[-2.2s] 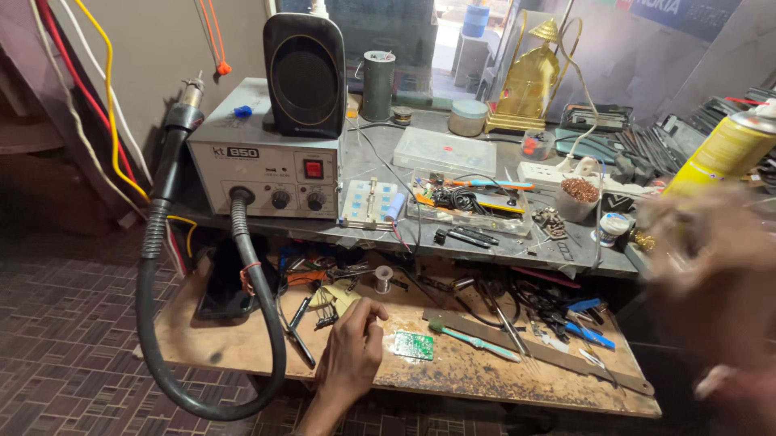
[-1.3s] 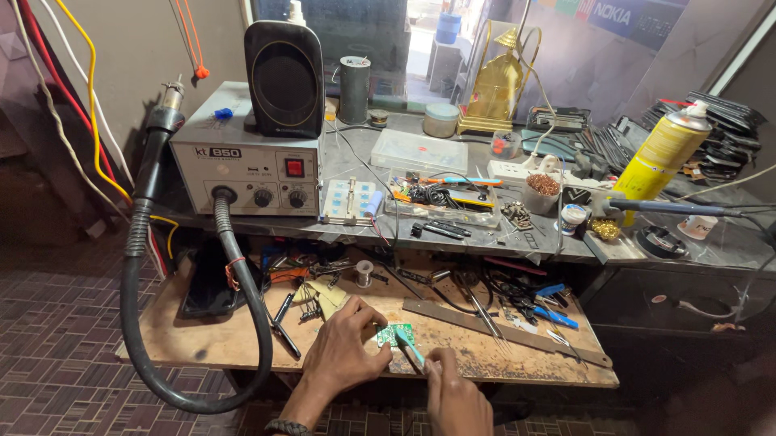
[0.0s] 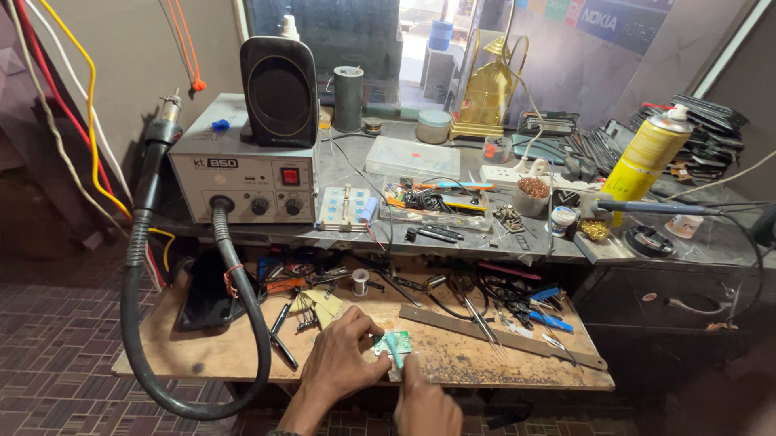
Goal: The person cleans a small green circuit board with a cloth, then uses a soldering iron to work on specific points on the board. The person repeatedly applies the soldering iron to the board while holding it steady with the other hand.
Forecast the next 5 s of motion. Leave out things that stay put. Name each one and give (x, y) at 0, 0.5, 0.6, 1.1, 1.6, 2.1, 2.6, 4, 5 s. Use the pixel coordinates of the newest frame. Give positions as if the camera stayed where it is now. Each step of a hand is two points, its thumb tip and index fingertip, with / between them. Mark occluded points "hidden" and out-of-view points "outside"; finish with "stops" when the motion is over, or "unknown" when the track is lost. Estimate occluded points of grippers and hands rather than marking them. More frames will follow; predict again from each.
mint green toothbrush: (398, 358) (406, 365) (409, 361) (410, 357) (408, 360) (408, 361) (407, 347) stops
right hand: (407, 371)/(414, 365) (413, 387)/(419, 367) (416, 377)/(424, 373) (413, 368)/(424, 367) (412, 373)/(425, 380) (415, 379)/(427, 368) (413, 364)/(410, 343) (409, 368)/(407, 337) (409, 371)/(408, 342)

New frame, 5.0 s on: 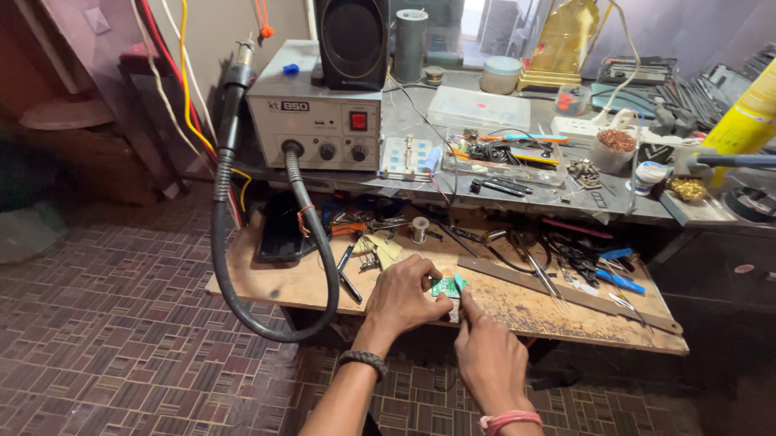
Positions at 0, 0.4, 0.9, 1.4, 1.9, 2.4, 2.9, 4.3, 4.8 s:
mint green toothbrush: (462, 292) (462, 291) (459, 298) (463, 298) (471, 302) (466, 290) (497, 305) (457, 294) (470, 285)
left hand: (447, 296)/(433, 281) (447, 296)/(433, 281) (445, 298)/(431, 283) (447, 298)/(433, 283) (446, 298)/(433, 283) (444, 296)/(431, 285) (445, 280)/(434, 281) (443, 285)/(425, 291) (442, 286)/(423, 293)
right hand: (465, 318)/(465, 291) (468, 316)/(466, 292) (466, 329)/(465, 299) (468, 331)/(467, 294) (475, 339)/(477, 297) (470, 317)/(469, 288) (505, 313)/(505, 291) (479, 322)/(466, 294) (486, 313)/(477, 289)

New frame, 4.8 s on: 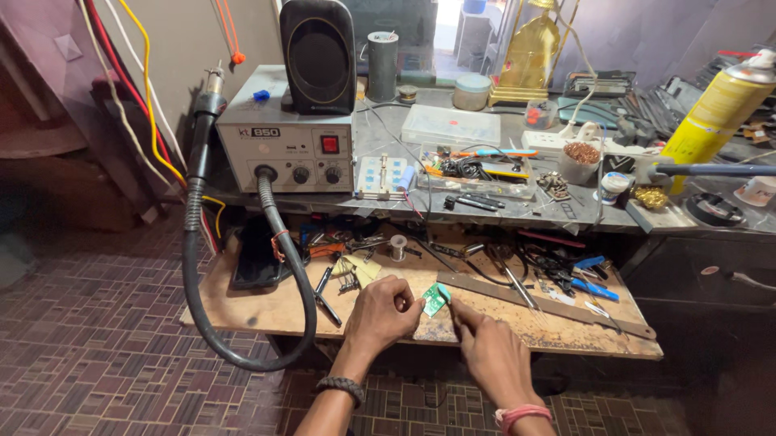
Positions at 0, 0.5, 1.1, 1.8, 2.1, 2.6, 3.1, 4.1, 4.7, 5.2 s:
small green circuit board: (434, 299) (439, 304) (435, 305) (446, 295) (448, 287) (444, 278) (431, 261) (430, 290) (450, 288) (445, 295)
mint green toothbrush: (449, 300) (482, 284) (536, 287) stops
pale yellow cloth: (359, 269) (359, 269) (363, 263) (404, 285) (430, 291) (438, 309) (445, 286) (447, 304) (438, 306) (449, 309)
left hand: (421, 303)/(403, 310) (419, 297)/(408, 299) (378, 279)/(369, 274) (441, 296)/(442, 289) (439, 295)/(430, 276) (439, 290)/(437, 272) (433, 267)/(431, 270) (419, 274)/(412, 291) (426, 314)/(422, 308) (439, 313)/(441, 303)
right hand: (465, 327)/(457, 304) (487, 316)/(487, 288) (425, 320)/(452, 298) (456, 287)/(443, 294) (459, 289)/(447, 291) (461, 286)/(450, 275) (454, 296)/(442, 292) (453, 300)/(457, 279) (454, 297)/(459, 288) (455, 301)/(451, 296)

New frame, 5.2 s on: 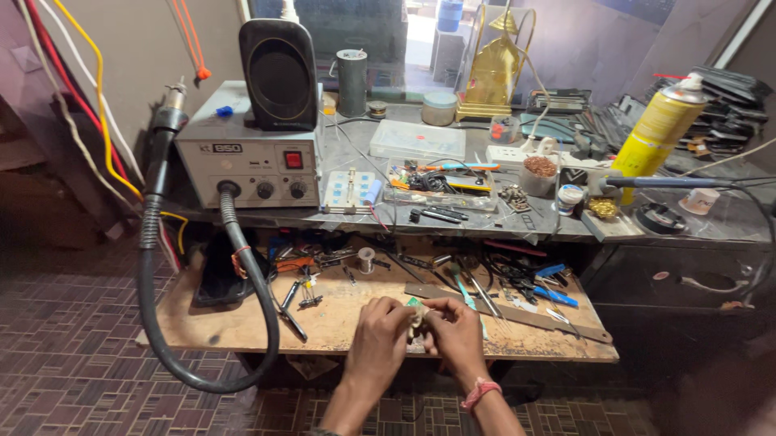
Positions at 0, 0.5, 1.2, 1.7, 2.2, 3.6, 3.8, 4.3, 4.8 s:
small green circuit board: (415, 305) (418, 300) (445, 288) (444, 291) (434, 296) (401, 323) (402, 324) (392, 321) (396, 320)
pale yellow cloth: (417, 319) (416, 319) (418, 326) (421, 345) (419, 323) (339, 280) (326, 274) (321, 283) (321, 283)
left hand: (408, 323)/(409, 313) (408, 325)/(406, 318) (410, 339)/(407, 320) (418, 338)/(418, 329) (412, 324)/(409, 319) (343, 302)/(342, 287) (323, 305)/(325, 286) (404, 328)/(397, 309) (395, 326)/(395, 310)
right hand: (425, 310)/(421, 305) (434, 301)/(434, 302) (460, 293)/(458, 295) (459, 296)/(456, 297) (450, 297)/(450, 298) (421, 315)/(430, 313) (422, 314)/(428, 316) (435, 313)/(433, 308) (473, 309)/(481, 306)

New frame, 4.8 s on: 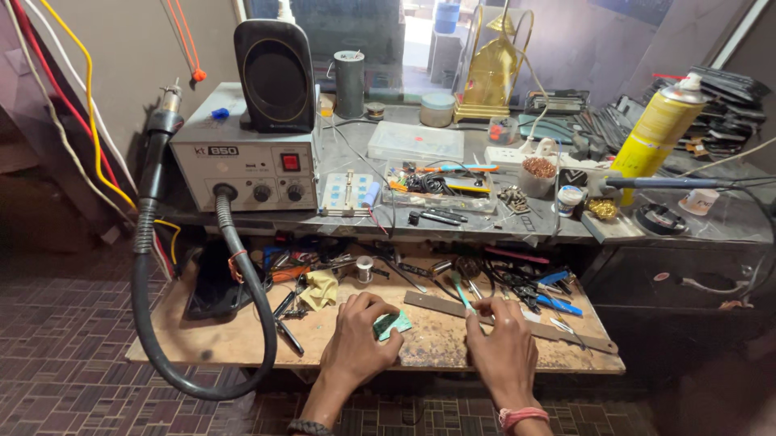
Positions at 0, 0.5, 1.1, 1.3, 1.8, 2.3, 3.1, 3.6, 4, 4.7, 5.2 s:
slim metal tweezers: (478, 296) (484, 305) (487, 313) (474, 327) (462, 324) (452, 326) (452, 324) (453, 325) (451, 324) (447, 317) (466, 318)
left hand: (392, 331)/(392, 315) (388, 328)/(387, 311) (390, 334)/(389, 306) (392, 335)/(393, 312) (388, 338)/(391, 297) (392, 334)/(392, 296) (392, 334)/(394, 305) (393, 334)/(395, 304) (393, 333)/(395, 305) (394, 335)/(396, 311) (396, 334)/(394, 327)
right hand: (471, 313)/(479, 310) (487, 313)/(496, 313) (462, 328)/(451, 316) (445, 326)/(440, 311) (433, 327)/(430, 318) (429, 330)/(425, 324) (429, 326)/(428, 327) (428, 328)/(426, 324) (428, 329)/(425, 324) (431, 319)/(429, 317) (443, 312)/(439, 312)

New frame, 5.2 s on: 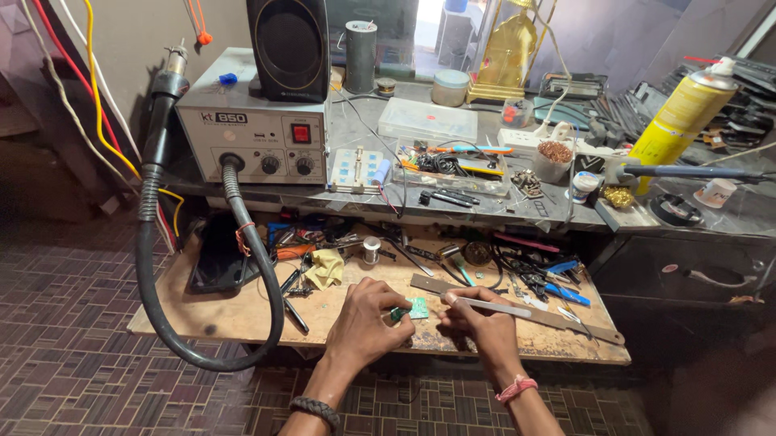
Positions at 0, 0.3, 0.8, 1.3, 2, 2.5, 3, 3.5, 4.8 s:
slim metal tweezers: (489, 305) (480, 268) (476, 294) stops
blue-handled cutters: (559, 282) (559, 282) (559, 282) (560, 282) (567, 270) (531, 268) (457, 287) (416, 301) (442, 315)
left hand: (407, 318)/(405, 311) (407, 317)/(406, 309) (407, 318)/(407, 310) (408, 317)/(407, 311) (406, 318)/(406, 311) (406, 318)/(405, 311) (406, 313)/(406, 304) (401, 293)/(403, 299) (403, 312)/(406, 302)
right hand: (455, 299)/(450, 298) (470, 292)/(481, 311) (571, 281)/(577, 261) (577, 306)/(567, 281) (591, 263)/(597, 242) (561, 287)/(541, 282) (488, 310)/(468, 296) (442, 314)/(426, 303) (445, 326)/(456, 297)

